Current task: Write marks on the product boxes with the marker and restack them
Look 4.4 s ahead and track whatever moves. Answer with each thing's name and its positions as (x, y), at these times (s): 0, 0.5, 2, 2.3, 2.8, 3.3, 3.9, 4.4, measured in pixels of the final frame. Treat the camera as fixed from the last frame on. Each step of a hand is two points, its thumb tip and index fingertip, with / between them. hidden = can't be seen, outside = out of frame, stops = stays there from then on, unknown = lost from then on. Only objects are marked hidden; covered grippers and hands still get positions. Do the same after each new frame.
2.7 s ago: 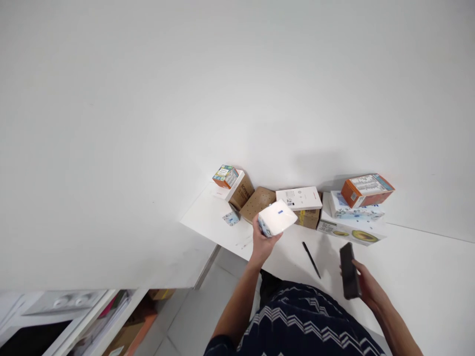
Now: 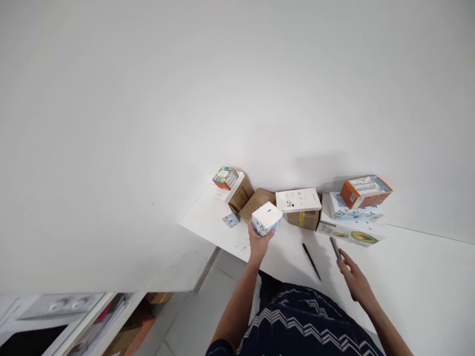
white and blue tissue pack: (266, 219) (271, 221) (307, 190) stops
smartphone with patterned case: (339, 259) (342, 267) (351, 276) stops
dotted cardboard box with yellow tape: (257, 203) (257, 203) (259, 206) (259, 206) (259, 220) (256, 236) (279, 236) (279, 244)
left hand: (274, 230)/(255, 217) (273, 235)/(259, 218) (265, 220)/(254, 210) (266, 221)/(254, 209) (268, 234)/(256, 219) (227, 250)/(248, 248) (253, 249)/(276, 243) (245, 243)/(253, 232)
right hand: (336, 261)/(337, 250) (340, 277)/(346, 268) (340, 273)/(342, 269) (341, 273)/(342, 268) (336, 269)/(338, 264) (325, 260)/(323, 255) (303, 243)/(295, 225) (296, 246)/(295, 228)

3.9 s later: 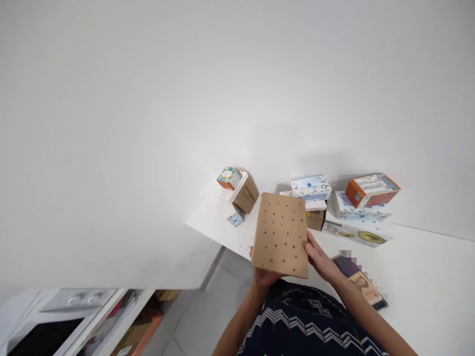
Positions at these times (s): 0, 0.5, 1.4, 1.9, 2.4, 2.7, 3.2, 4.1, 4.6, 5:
dotted cardboard box with yellow tape: (281, 235) (281, 244) (268, 234) (270, 232) (271, 233) (270, 229) (259, 232) (257, 231) (266, 231) (275, 238)
black marker pen: hidden hidden hidden hidden hidden hidden hidden (315, 257) (312, 250) (318, 248)
left hand: (257, 248)/(280, 242) (249, 242)/(257, 232) (249, 244)/(255, 238) (252, 244)/(253, 233) (254, 244)/(253, 229) (247, 238)/(255, 232) (242, 236)/(259, 234) (244, 239)/(260, 233) (242, 242)/(253, 235) (253, 250)/(259, 244)
right hand: (307, 242)/(299, 224) (300, 246)/(298, 227) (297, 249)/(292, 236) (302, 249)/(294, 236) (304, 247)/(296, 235) (306, 245)/(298, 233) (308, 245)/(300, 236) (316, 261)/(315, 258) (313, 255)/(313, 256) (306, 237)/(300, 234)

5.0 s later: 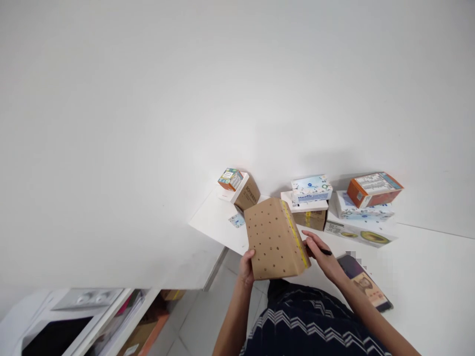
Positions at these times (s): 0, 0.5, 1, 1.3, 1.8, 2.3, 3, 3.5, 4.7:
smartphone with patterned case: (364, 283) (364, 283) (364, 283) (364, 283) (364, 283) (364, 283) (364, 283) (364, 283) (354, 270)
dotted cardboard box with yellow tape: (276, 238) (282, 246) (280, 248) (281, 237) (297, 244) (301, 251) (302, 251) (302, 251) (279, 235)
black marker pen: (319, 248) (318, 253) (325, 252) (365, 244) (367, 247) (338, 235) (334, 235) (335, 233) (325, 261)
left hand: (253, 250)/(260, 244) (259, 242)/(267, 242) (262, 249)/(258, 232) (276, 261)/(251, 228) (288, 271)/(266, 233) (295, 280)/(276, 238) (295, 282)/(277, 238) (295, 281)/(277, 238) (276, 257)/(254, 229)
right hand: (307, 237)/(301, 234) (306, 244)/(301, 234) (312, 241)/(311, 235) (367, 227)/(343, 226) (334, 237)/(331, 236) (313, 232)/(307, 241) (310, 232)/(311, 247) (309, 231)/(311, 246) (343, 268)/(349, 261)

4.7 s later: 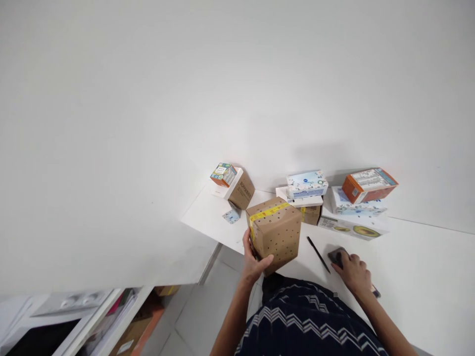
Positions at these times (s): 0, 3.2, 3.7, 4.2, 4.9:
smartphone with patterned case: (347, 264) (360, 261) (360, 263) (361, 274) (361, 274)
dotted cardboard box with yellow tape: (275, 233) hidden (272, 232) (263, 232) (256, 210)
right hand: (335, 261)/(341, 254) (354, 262)/(365, 256) (353, 268)/(361, 259) (352, 267)/(361, 260) (320, 257)/(317, 256)

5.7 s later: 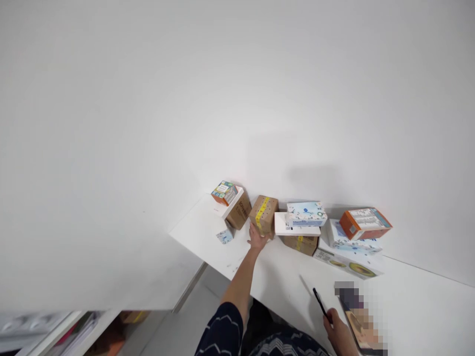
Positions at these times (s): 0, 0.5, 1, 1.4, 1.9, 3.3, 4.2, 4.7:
dotted cardboard box with yellow tape: (263, 216) (253, 207) stops
black marker pen: (323, 308) (294, 289) (287, 267) hidden hidden hidden (267, 264) (275, 262)
white and blue tissue pack: (224, 234) (222, 231) (222, 242) (256, 252) (258, 241) (260, 236) (269, 247) (261, 244)
left hand: (270, 234)/(252, 223) (227, 234)/(214, 228) (217, 240)/(212, 234) (238, 238)/(244, 230) (243, 226)/(248, 211) (250, 242)/(249, 208) (242, 227)/(243, 208) (243, 244)/(247, 212)
right hand: (326, 315)/(327, 320) (296, 295)/(296, 301) (291, 274)/(291, 274) (278, 249)/(274, 255) (259, 250)/(270, 242) (283, 253)/(287, 245) (277, 247)/(285, 241) (262, 252)/(282, 235)

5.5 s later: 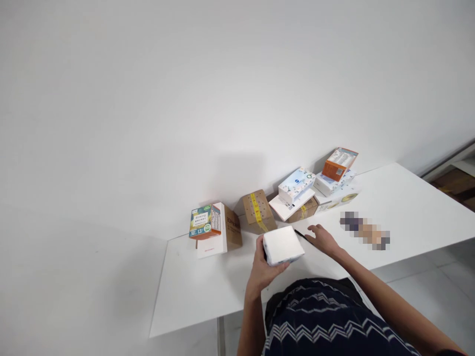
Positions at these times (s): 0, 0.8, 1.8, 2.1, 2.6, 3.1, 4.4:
black marker pen: (304, 236) (326, 242) (333, 250) (323, 253) (360, 230) (328, 239) (327, 221)
white and blue tissue pack: (283, 246) (278, 233) (295, 240) (287, 244) (288, 237) (291, 244) (285, 239)
left hand: (288, 264)/(269, 236) (285, 247)/(262, 225) (274, 246)/(261, 221) (288, 250)/(270, 223) (300, 251)/(274, 228) (307, 257)/(279, 230) (294, 252)/(269, 229)
right hand: (307, 235)/(307, 231) (314, 242)/(317, 249) (314, 252)/(306, 229) (310, 260)/(303, 231) (363, 214)/(332, 218) (305, 243)/(302, 245) (315, 225)/(318, 236)

